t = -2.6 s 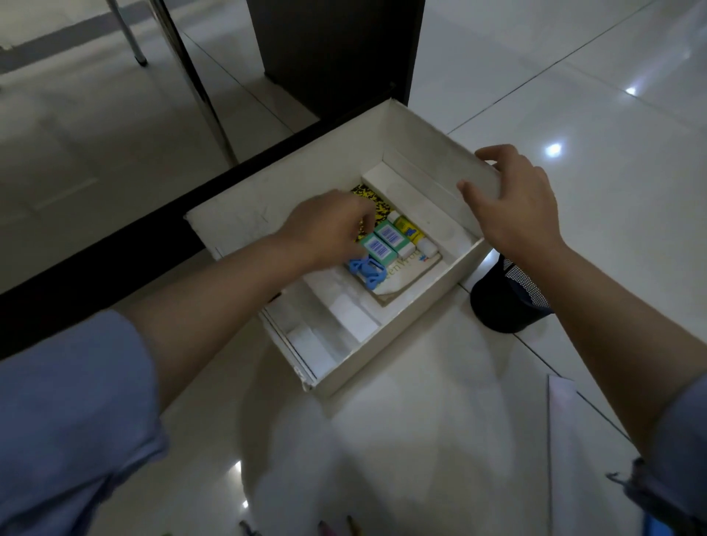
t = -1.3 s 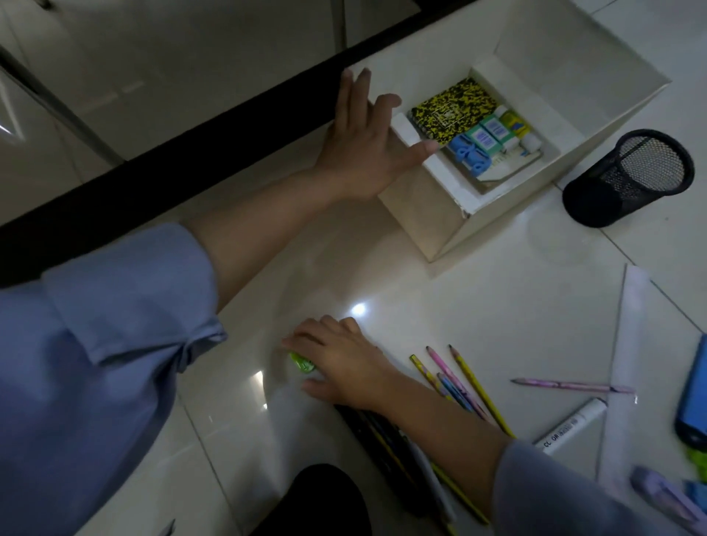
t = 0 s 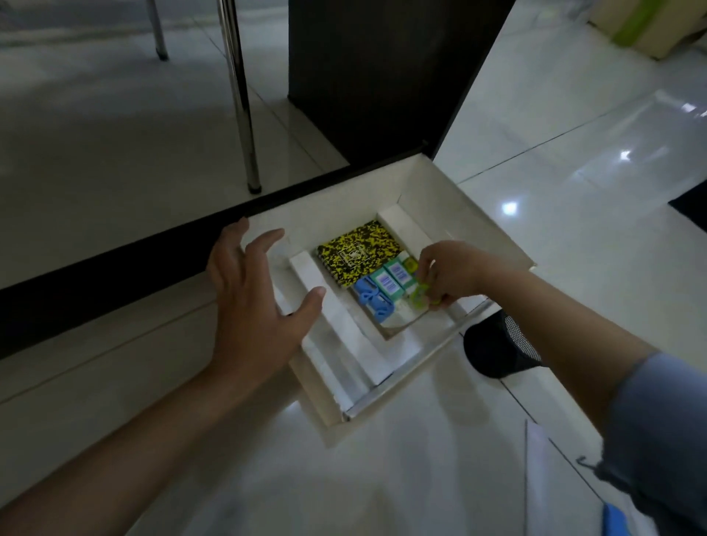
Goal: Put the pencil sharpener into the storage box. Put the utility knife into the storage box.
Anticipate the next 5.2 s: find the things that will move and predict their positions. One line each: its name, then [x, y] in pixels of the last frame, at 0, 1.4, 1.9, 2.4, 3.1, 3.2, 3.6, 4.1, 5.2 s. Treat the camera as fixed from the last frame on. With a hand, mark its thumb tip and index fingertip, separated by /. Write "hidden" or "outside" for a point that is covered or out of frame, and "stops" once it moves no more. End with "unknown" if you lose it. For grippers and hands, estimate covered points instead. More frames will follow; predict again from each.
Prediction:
light green pencil sharpener: [419, 295] [402, 304] stops
green pencil sharpener: outside outside outside outside outside outside [538, 374] [434, 262] [368, 281]
left hand: [321, 286]/[284, 233] [319, 287]/[276, 234] [367, 293]/[354, 267] [469, 355]/[480, 300] [472, 368]/[480, 304] [476, 358]/[478, 303] [495, 283]/[529, 282] [443, 245]/[450, 238] [376, 266]/[375, 264]
right hand: [429, 302]/[420, 287] [414, 302]/[416, 294] [494, 277]/[487, 282] outside outside outside [548, 371]/[563, 360] [463, 241]/[474, 247] [485, 236]/[494, 226]

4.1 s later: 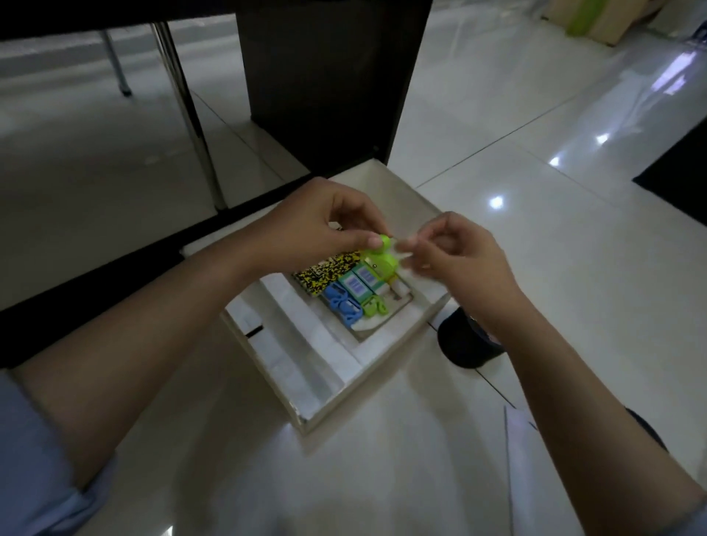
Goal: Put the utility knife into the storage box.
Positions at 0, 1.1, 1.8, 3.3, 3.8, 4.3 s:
green pencil sharpener: [379, 260] [336, 287] stops
blue pencil sharpener: hidden hidden hidden outside [570, 535] [364, 291]
left hand: [384, 243]/[390, 236] [343, 271]/[342, 270] [343, 271]/[340, 265] [389, 360]/[399, 329] [343, 359]/[334, 332] [261, 294]/[223, 245]
right hand: [406, 237]/[418, 242] [438, 231]/[447, 220] [441, 229]/[448, 219] outside [549, 535]/[555, 508] [367, 295]/[368, 281]

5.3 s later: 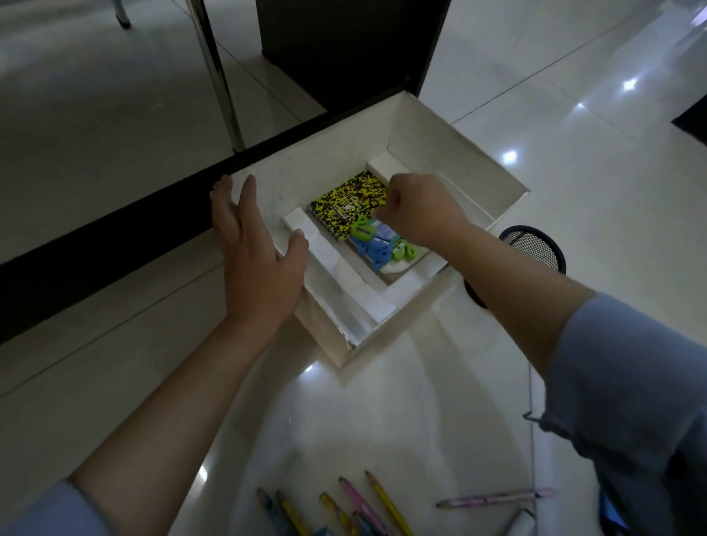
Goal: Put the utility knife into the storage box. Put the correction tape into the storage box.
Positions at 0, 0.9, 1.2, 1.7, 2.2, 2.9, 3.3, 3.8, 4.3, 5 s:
blue utility knife: [611, 512] [611, 512] [634, 471] [567, 298] [381, 192] [376, 255] [358, 248] [361, 245] [354, 250] [367, 256]
left hand: [292, 232]/[256, 177] [462, 255]/[455, 247] [467, 252]/[460, 245] [471, 188]/[498, 183] [343, 141]/[355, 132] [337, 228]/[347, 227] [311, 210]/[328, 215] [325, 222]/[348, 218] [320, 221]/[326, 226] [348, 253]/[360, 250]
right hand: [375, 210]/[393, 210] [630, 483]/[647, 475] [605, 474]/[631, 466] [566, 291]/[533, 290] [471, 157]/[487, 145] [455, 178]/[488, 148] [458, 171]/[488, 147] stops

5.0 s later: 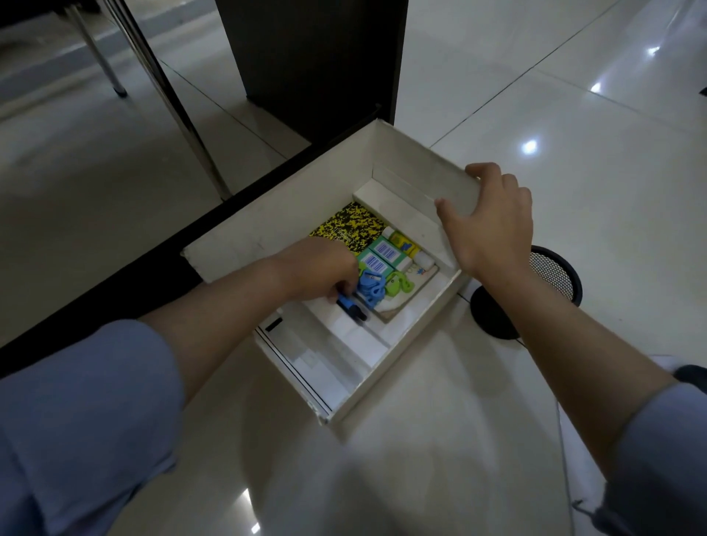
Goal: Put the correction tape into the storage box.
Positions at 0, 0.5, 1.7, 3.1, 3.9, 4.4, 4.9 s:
blue utility knife: [346, 303] [312, 285] stops
purple correction tape: hidden hidden outside [377, 302] [377, 320] [379, 318] [408, 312]
left hand: [337, 292]/[351, 287] [368, 285]/[374, 266] [405, 351]/[398, 331] [268, 301]/[253, 246] stops
right hand: [442, 193]/[470, 166] [460, 196]/[478, 172] outside [354, 286]/[352, 272] [354, 319]/[373, 304] [356, 315]/[376, 301] [410, 288]/[420, 293]

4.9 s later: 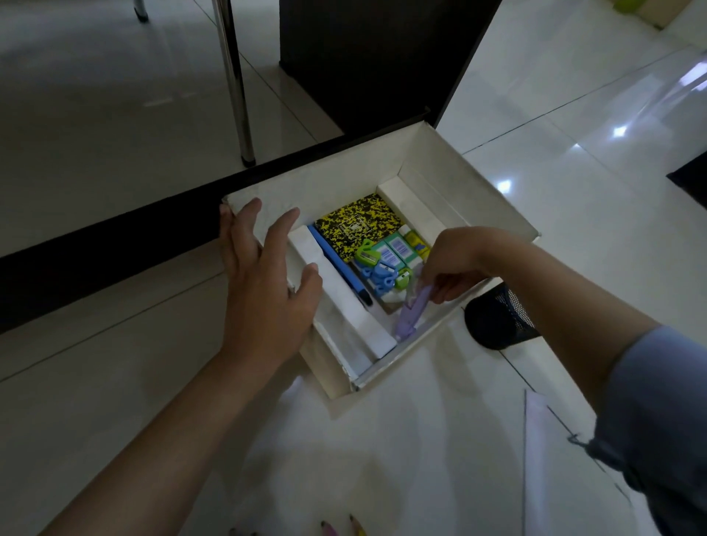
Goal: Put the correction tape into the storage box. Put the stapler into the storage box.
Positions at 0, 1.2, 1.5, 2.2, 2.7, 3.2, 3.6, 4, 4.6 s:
purple correction tape: [413, 307] [409, 325] [423, 318] hidden hidden hidden hidden hidden [465, 290]
dark blue correction tape: outside outside outside outside outside outside [672, 379] [524, 255] [414, 277]
left hand: [306, 263]/[297, 211] [310, 263]/[303, 210] [309, 263]/[300, 212] [478, 298]/[466, 254] [464, 302]/[478, 275] [480, 304]/[483, 285] [505, 252]/[535, 261] [500, 214]/[482, 224] [390, 281]/[386, 269]
right hand: [423, 285]/[430, 291] [402, 323]/[389, 327] [414, 308]/[400, 314] [603, 437]/[595, 431] outside outside [622, 397]/[628, 314] [481, 285]/[519, 179] [472, 204]/[481, 175]

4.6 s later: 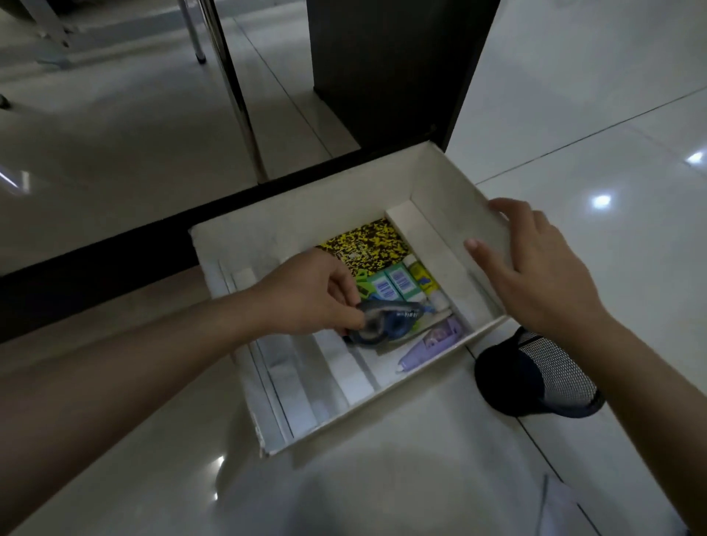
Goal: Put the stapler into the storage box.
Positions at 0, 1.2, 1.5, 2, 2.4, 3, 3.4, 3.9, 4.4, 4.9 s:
dark blue correction tape: [387, 322] [399, 345] [402, 346] [393, 352] stops
blue and silver stapler: outside outside outside outside outside outside outside [420, 255] [420, 252] [395, 226]
left hand: [362, 323]/[358, 310] [384, 353]/[382, 344] [384, 353]/[389, 342] [382, 316]/[398, 307] [434, 380]/[431, 344] [407, 384]/[391, 371] [352, 346]/[360, 334] [272, 285]/[218, 235] [287, 298]/[187, 222] [293, 298]/[189, 219]
right hand: [469, 239]/[491, 203] [468, 241]/[494, 206] [469, 239]/[493, 206] [479, 238]/[494, 201] [624, 382]/[614, 361] outside outside [401, 262]/[421, 173] [410, 257]/[429, 230] [403, 226]/[417, 209]

